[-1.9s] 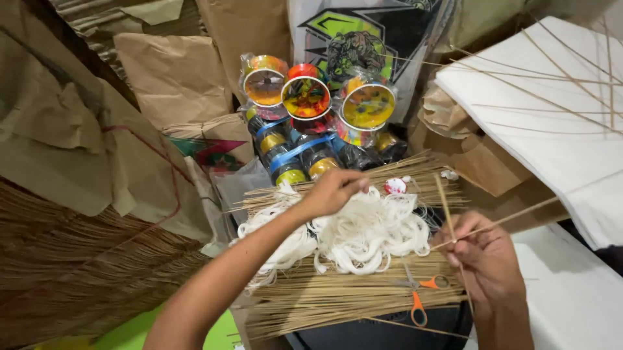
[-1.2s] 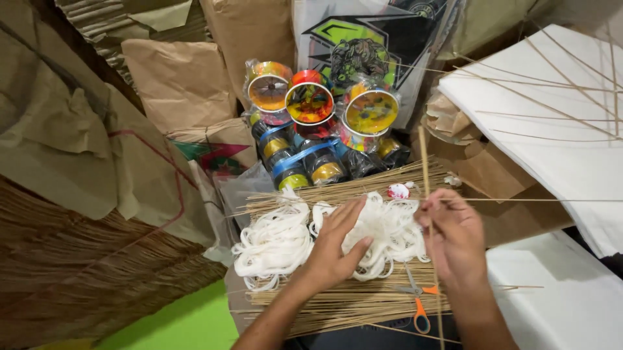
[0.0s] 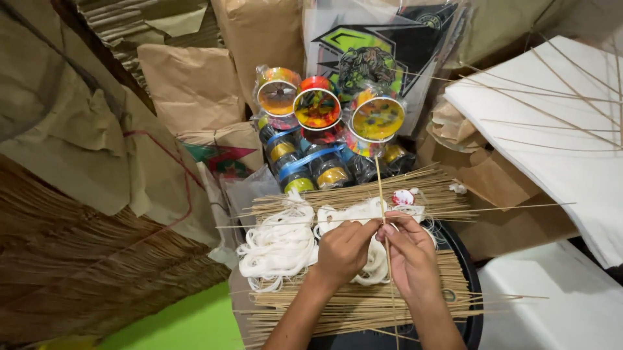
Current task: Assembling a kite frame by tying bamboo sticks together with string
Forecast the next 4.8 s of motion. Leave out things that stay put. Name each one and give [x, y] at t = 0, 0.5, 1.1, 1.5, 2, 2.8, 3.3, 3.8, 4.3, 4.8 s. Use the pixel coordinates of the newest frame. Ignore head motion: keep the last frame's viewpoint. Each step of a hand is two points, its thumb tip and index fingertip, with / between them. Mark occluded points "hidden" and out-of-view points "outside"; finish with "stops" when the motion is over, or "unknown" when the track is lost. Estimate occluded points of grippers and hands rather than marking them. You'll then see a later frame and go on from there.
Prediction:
cross-shaped bamboo kite frame: [385, 220] [384, 217] [390, 214] [389, 217] [391, 216] [392, 217] [397, 218] [382, 192] [387, 192] [399, 193]
thin white tying string: hidden hidden hidden hidden hidden hidden hidden [384, 201] [387, 201] [400, 201]
left hand: [373, 227]/[379, 224] [368, 232]/[364, 227] [374, 231]/[361, 211] [391, 222]/[389, 212] [394, 221]/[395, 219] [394, 223]/[395, 220] [398, 222]/[395, 224] [380, 198]/[382, 198] [386, 198]/[387, 197] [397, 198]/[399, 197]
right hand: [385, 232]/[387, 215] [386, 228]/[388, 214] [392, 225]/[391, 216] [387, 224]/[388, 220] [392, 230]/[394, 232] [395, 234]/[393, 220] [401, 228]/[394, 226] [391, 210]/[387, 204] [393, 210]/[388, 205] [403, 212]/[400, 206]

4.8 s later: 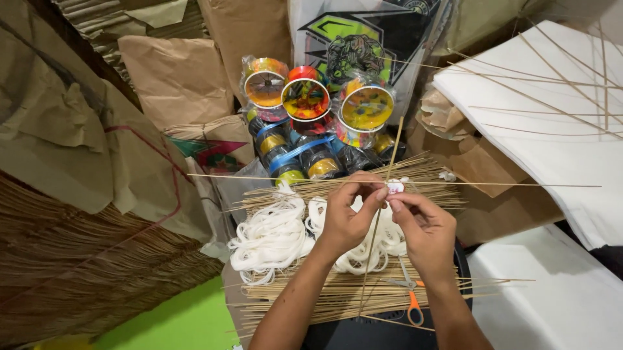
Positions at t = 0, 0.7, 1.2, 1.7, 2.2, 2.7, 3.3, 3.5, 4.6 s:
cross-shaped bamboo kite frame: [386, 183] [385, 196] [369, 197] [374, 204] [351, 211] [347, 208] [354, 201] [353, 197] [345, 233]
thin white tying string: [387, 192] [385, 204] [370, 205] [373, 178] [372, 199] [393, 202] [356, 202] [357, 201] [366, 212]
left hand: [385, 189]/[386, 187] [382, 204]/[381, 199] [365, 203]/[367, 197] [368, 212]/[371, 207] [348, 221]/[350, 218] [343, 216]/[345, 212] [349, 211]/[352, 204] [348, 208]/[352, 203] [342, 240]/[343, 240]
right hand: [392, 202]/[389, 196] [389, 215]/[383, 211] [376, 213]/[369, 212] [372, 145]/[377, 157] [390, 186]/[386, 194] [427, 193]/[431, 191] [362, 203]/[356, 196] [366, 202]/[358, 202] [380, 192]/[379, 201]

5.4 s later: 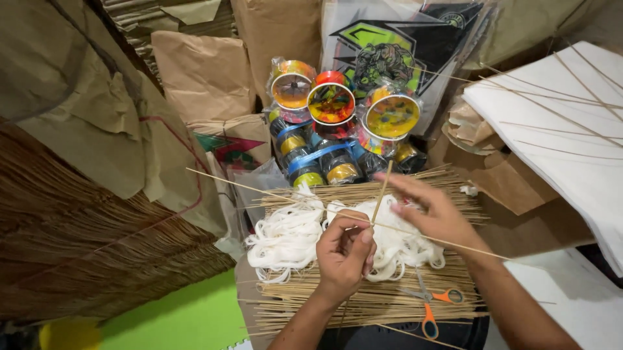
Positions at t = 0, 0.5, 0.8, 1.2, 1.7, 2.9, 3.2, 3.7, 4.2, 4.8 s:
cross-shaped bamboo kite frame: [372, 224] [379, 217] [379, 214] [383, 217] [387, 217] [391, 220] [394, 220] [403, 213] [404, 208] [402, 204]
thin white tying string: [384, 219] [380, 219] [380, 218] [382, 218] hidden hidden hidden hidden hidden [397, 205]
left hand: [367, 231]/[368, 230] [375, 226]/[376, 220] [376, 221]/[376, 217] [382, 226]/[376, 218] [388, 227]/[379, 212] [387, 227]/[395, 227] [390, 228]/[388, 233] [396, 217]/[394, 220] [399, 215]/[397, 216] [395, 208]/[393, 209]
right hand: [388, 208]/[376, 176] [385, 221]/[380, 217] [388, 226]/[383, 222] [389, 223]/[387, 220] [387, 227]/[381, 220] [389, 235]/[376, 241] [390, 235]/[379, 245] [399, 225]/[391, 231] [405, 218]/[402, 205] [402, 210]/[401, 204]

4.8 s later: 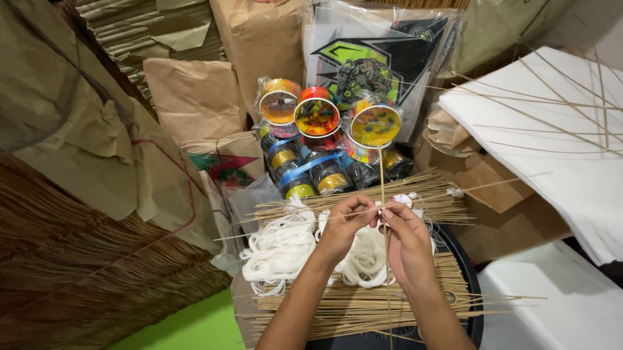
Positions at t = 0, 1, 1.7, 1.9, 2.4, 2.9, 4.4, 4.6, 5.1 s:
cross-shaped bamboo kite frame: [384, 207] [470, 156] [405, 243] [427, 255] [465, 164] [406, 190] [389, 199] [388, 202] [428, 175]
thin white tying string: [380, 208] [417, 176] [398, 179] [401, 188] [419, 202] [403, 193] [389, 206] [388, 207] [404, 190]
left hand: [377, 211]/[376, 212] [362, 189]/[367, 198] [393, 131]/[402, 135] [384, 137]/[389, 151] [368, 232]/[377, 241] [400, 196]/[403, 180] [389, 213]/[396, 214] [387, 213]/[397, 214] [378, 203]/[390, 202]
right hand: [385, 213]/[384, 207] [470, 149]/[472, 152] [401, 249]/[400, 250] [428, 261]/[434, 253] [468, 165]/[467, 169] [411, 191]/[412, 192] [397, 204]/[395, 194] [395, 208]/[392, 194] [426, 182]/[427, 172]

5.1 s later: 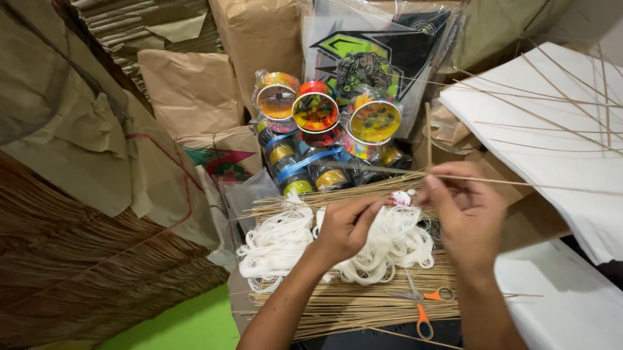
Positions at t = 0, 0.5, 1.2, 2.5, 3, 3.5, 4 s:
cross-shaped bamboo kite frame: [429, 175] [460, 185] [445, 225] [463, 170] [435, 270] [444, 168] [400, 186]
thin white tying string: [405, 190] [420, 181] [418, 202] [435, 204] [421, 226] [429, 204] [395, 200]
left hand: [378, 203]/[390, 203] [371, 177]/[377, 177] [387, 175]/[393, 189] [394, 236]/[402, 243] [394, 193]/[404, 191] [396, 240]/[417, 240] [390, 213]/[384, 201]
right hand: [428, 182]/[429, 172] [463, 191]/[463, 184] [452, 234]/[455, 226] [463, 168]/[471, 172] [437, 275]/[438, 273] [448, 169]/[456, 171] [404, 183]/[409, 184]

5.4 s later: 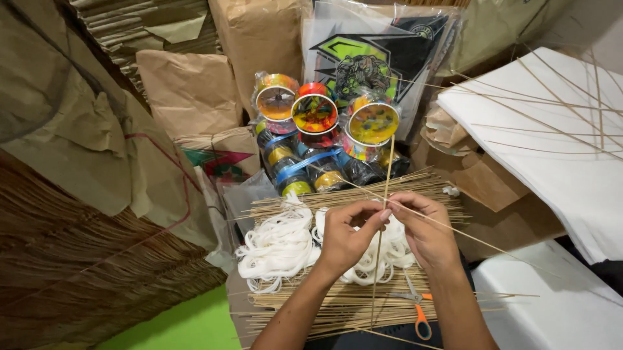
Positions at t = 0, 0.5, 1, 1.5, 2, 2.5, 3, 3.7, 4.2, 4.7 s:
cross-shaped bamboo kite frame: [386, 200] [377, 196] [384, 218] [377, 241] [340, 192] [362, 197] [364, 215] [344, 185] [351, 181] [372, 194]
thin white tying string: [386, 204] [387, 198] [386, 197] [386, 214] [359, 222] [364, 190] [368, 184] [361, 202] [366, 203] [383, 190]
left hand: [390, 210]/[390, 210] [380, 202]/[378, 197] [391, 222]/[393, 218] [380, 251]/[379, 247] [344, 199]/[343, 196] [365, 203]/[365, 196] [368, 218]/[366, 209] [347, 189]/[346, 180] [353, 185]/[355, 180] [376, 198]/[375, 191]
right hand: [389, 206]/[388, 198] [398, 202]/[394, 202] [423, 206]/[402, 201] [395, 189]/[392, 194] [385, 250]/[372, 250] [389, 182]/[371, 191] [370, 159]/[360, 157] [385, 215]/[376, 214] [390, 222]/[379, 224] [398, 191]/[386, 194]

